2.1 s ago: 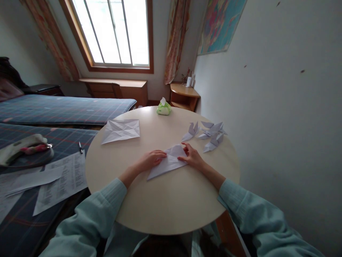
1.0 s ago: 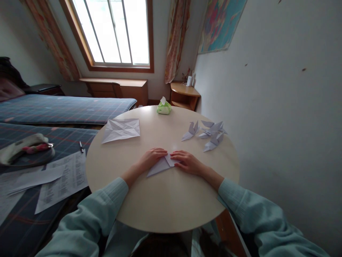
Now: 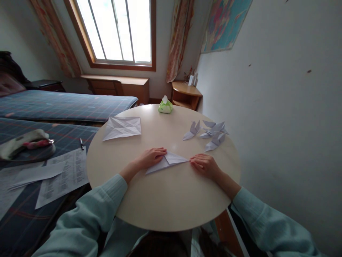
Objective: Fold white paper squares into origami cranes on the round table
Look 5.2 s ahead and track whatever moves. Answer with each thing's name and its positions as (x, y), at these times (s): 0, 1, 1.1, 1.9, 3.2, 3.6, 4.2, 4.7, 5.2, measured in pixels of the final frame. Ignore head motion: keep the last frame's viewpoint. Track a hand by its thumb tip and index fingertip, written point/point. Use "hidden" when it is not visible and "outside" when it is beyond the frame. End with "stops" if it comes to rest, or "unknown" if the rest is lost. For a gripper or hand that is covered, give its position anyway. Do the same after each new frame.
partly folded white paper: (167, 161) (168, 158) (168, 158) (169, 156) (170, 149) (171, 147) (168, 153) (166, 155) (167, 156)
left hand: (163, 158)/(169, 153) (164, 169)/(172, 168) (164, 169)/(172, 166) (168, 164)/(172, 161) (163, 150)/(166, 145) (164, 149)/(167, 142) (161, 146)/(162, 147) (157, 145)/(160, 147) (158, 148)/(163, 147)
right hand: (193, 162)/(190, 166) (170, 155)/(167, 149) (170, 155)/(167, 149) (171, 155)/(168, 148) (175, 149)/(174, 150) (167, 151)/(167, 146) (172, 150)/(169, 151) (173, 150)/(169, 147) (172, 149)/(170, 147)

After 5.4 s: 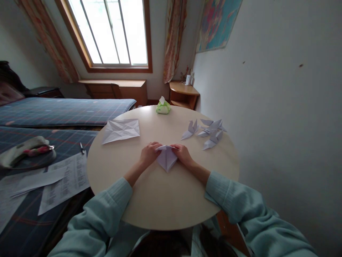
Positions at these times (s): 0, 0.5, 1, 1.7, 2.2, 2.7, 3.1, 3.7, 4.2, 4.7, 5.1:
left hand: (161, 149)/(163, 147) (168, 159)/(172, 154) (166, 158)/(169, 155) (161, 151)/(160, 149) (162, 149)/(160, 152) (165, 151)/(163, 155) (160, 147)/(159, 151) (158, 152)/(156, 150) (161, 164)/(167, 153) (162, 170)/(167, 153) (160, 158)/(167, 153)
right hand: (171, 148)/(168, 148) (172, 149)/(168, 147) (172, 151)/(166, 147) (173, 153)/(165, 150) (174, 145)/(168, 147) (168, 150)/(169, 152) (171, 149)/(171, 151) (175, 154)/(175, 152) (177, 156)/(170, 155) (175, 157)/(170, 155) (173, 161)/(170, 152)

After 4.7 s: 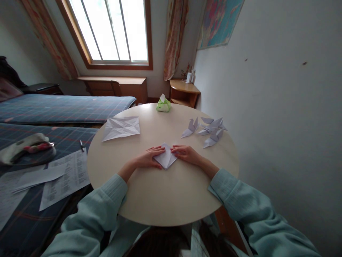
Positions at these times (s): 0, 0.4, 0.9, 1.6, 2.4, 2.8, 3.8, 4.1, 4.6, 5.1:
partly folded white paper: (167, 156) (167, 156) (166, 157) (168, 152) (168, 150) stops
left hand: (162, 168)/(167, 150) (161, 156)/(167, 151) (157, 154)/(167, 150) (163, 156)/(160, 156) (177, 166)/(176, 152) (177, 164)/(177, 147) (169, 155)/(173, 150) (169, 156)/(173, 151) (167, 159)/(170, 152) (168, 161)/(170, 156)
right hand: (175, 155)/(170, 152) (173, 158)/(170, 150) (171, 158)/(167, 149) (177, 153)/(171, 147) (178, 149)/(177, 149) (177, 149)/(175, 148) (179, 151)/(174, 149) (177, 153)/(171, 151) (181, 152)/(177, 149) (177, 150)/(176, 148)

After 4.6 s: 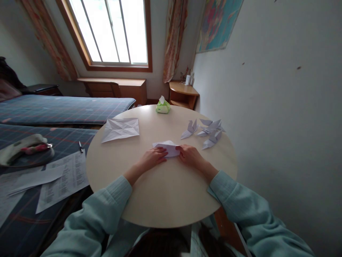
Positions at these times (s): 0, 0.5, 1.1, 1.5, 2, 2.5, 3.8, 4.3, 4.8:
left hand: (166, 160)/(169, 154) (167, 162)/(170, 158) (170, 170)/(175, 161) (170, 170)/(175, 164) stops
right hand: (180, 153)/(176, 151) (176, 151)/(175, 149) (176, 150)/(174, 149) (175, 150)/(174, 151) (178, 149)/(177, 137) (175, 150)/(172, 145) (176, 150)/(172, 148) (175, 152)/(171, 151) (176, 149)/(170, 146)

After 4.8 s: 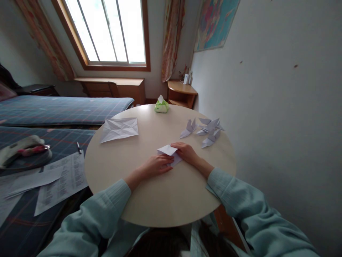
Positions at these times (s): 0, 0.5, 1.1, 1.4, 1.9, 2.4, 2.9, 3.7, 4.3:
left hand: (171, 168)/(175, 164) (164, 149)/(160, 148) (162, 146)/(160, 149) (165, 150)/(164, 154) (165, 152)/(162, 150) (170, 152)/(167, 147) (167, 153)/(166, 146) (168, 152)/(166, 147) (166, 149)/(166, 147)
right hand: (175, 149)/(170, 146) (175, 148)/(170, 146) (173, 145)/(174, 152) (172, 146)/(175, 152) (173, 144)/(177, 153) (173, 146)/(173, 152) (169, 154)/(172, 152) (168, 157)/(170, 146) (168, 158)/(169, 143)

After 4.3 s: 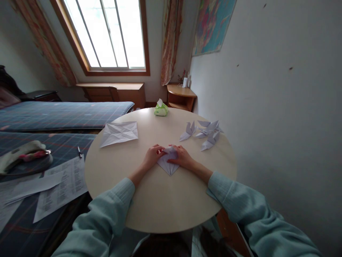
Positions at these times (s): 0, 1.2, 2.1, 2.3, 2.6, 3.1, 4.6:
partly folded white paper: (169, 161) (169, 161) (170, 161) (171, 162) (171, 161) (168, 158) (167, 151)
left hand: (166, 152)/(166, 150) (164, 153)/(164, 153) (169, 164)/(171, 164) (173, 165)/(175, 160) (173, 175)/(176, 157) (164, 170)/(173, 163) (167, 163)/(171, 158)
right hand: (168, 162)/(168, 146) (169, 161)/(168, 147) (177, 161)/(171, 158) (176, 159)/(171, 157) (176, 159)/(170, 158) (180, 153)/(175, 149) (178, 149)/(175, 144)

